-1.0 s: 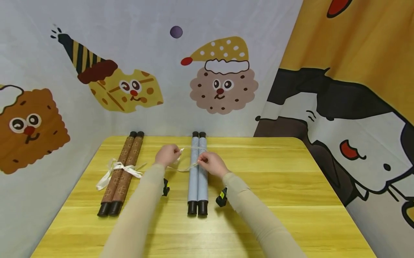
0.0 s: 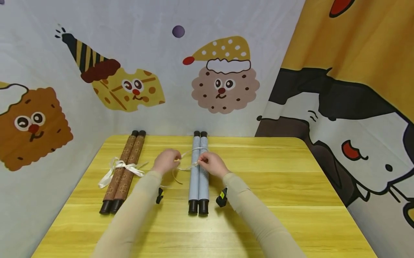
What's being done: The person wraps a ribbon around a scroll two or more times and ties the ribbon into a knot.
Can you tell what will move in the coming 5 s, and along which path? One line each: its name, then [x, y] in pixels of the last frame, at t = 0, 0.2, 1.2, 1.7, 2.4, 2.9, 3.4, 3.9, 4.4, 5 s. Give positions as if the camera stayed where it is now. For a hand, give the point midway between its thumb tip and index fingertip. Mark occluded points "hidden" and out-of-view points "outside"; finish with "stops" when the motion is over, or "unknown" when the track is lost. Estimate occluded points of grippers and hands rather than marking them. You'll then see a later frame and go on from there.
white ribbon on the blue scroll: [193, 166] [192, 165] [196, 164] [195, 166] [196, 164] [198, 165] stops
left hand: [180, 162] [180, 173] [197, 178] [217, 195] [210, 182] [196, 167] [199, 160] stops
right hand: [200, 163] [200, 163] [200, 161] [201, 161] [202, 159] [201, 159] [201, 159] [201, 160] [210, 162] [208, 177]

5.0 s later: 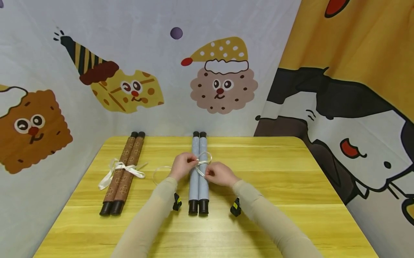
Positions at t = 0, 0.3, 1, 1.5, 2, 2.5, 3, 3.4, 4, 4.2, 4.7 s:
left hand: [198, 162] [197, 165] [196, 167] [196, 168] [197, 168] [196, 168] [197, 168] [195, 173] stops
right hand: [208, 177] [217, 173] [235, 169] [243, 170] [240, 168] [218, 166] [211, 171] [211, 172] [211, 173] [210, 175] [215, 171]

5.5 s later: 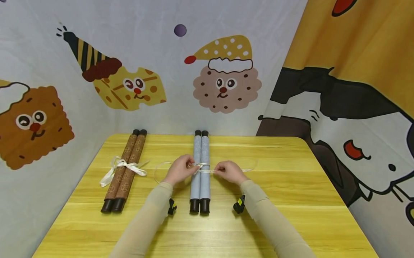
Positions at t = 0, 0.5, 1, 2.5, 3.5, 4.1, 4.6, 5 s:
right hand: [215, 174] [218, 175] [217, 178] [208, 164] [208, 163] [207, 163] [209, 167] [206, 167]

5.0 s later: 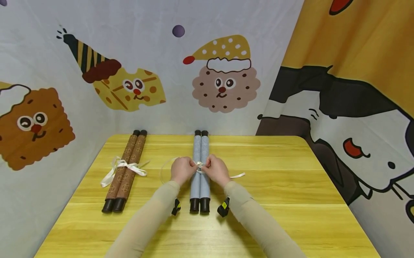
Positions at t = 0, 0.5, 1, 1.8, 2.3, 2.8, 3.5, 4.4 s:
left hand: [196, 167] [197, 168] [198, 169] [195, 162] [197, 163] [197, 165] [197, 166] [189, 162]
right hand: [206, 167] [204, 165] [203, 164] [201, 165] [200, 164] [200, 165] [200, 173] [213, 170]

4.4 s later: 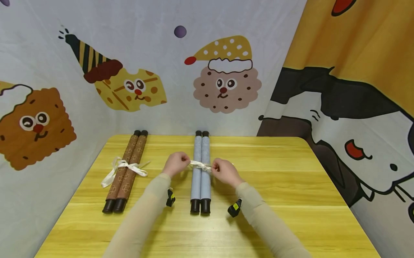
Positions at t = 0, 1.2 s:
left hand: [190, 162] [173, 160]

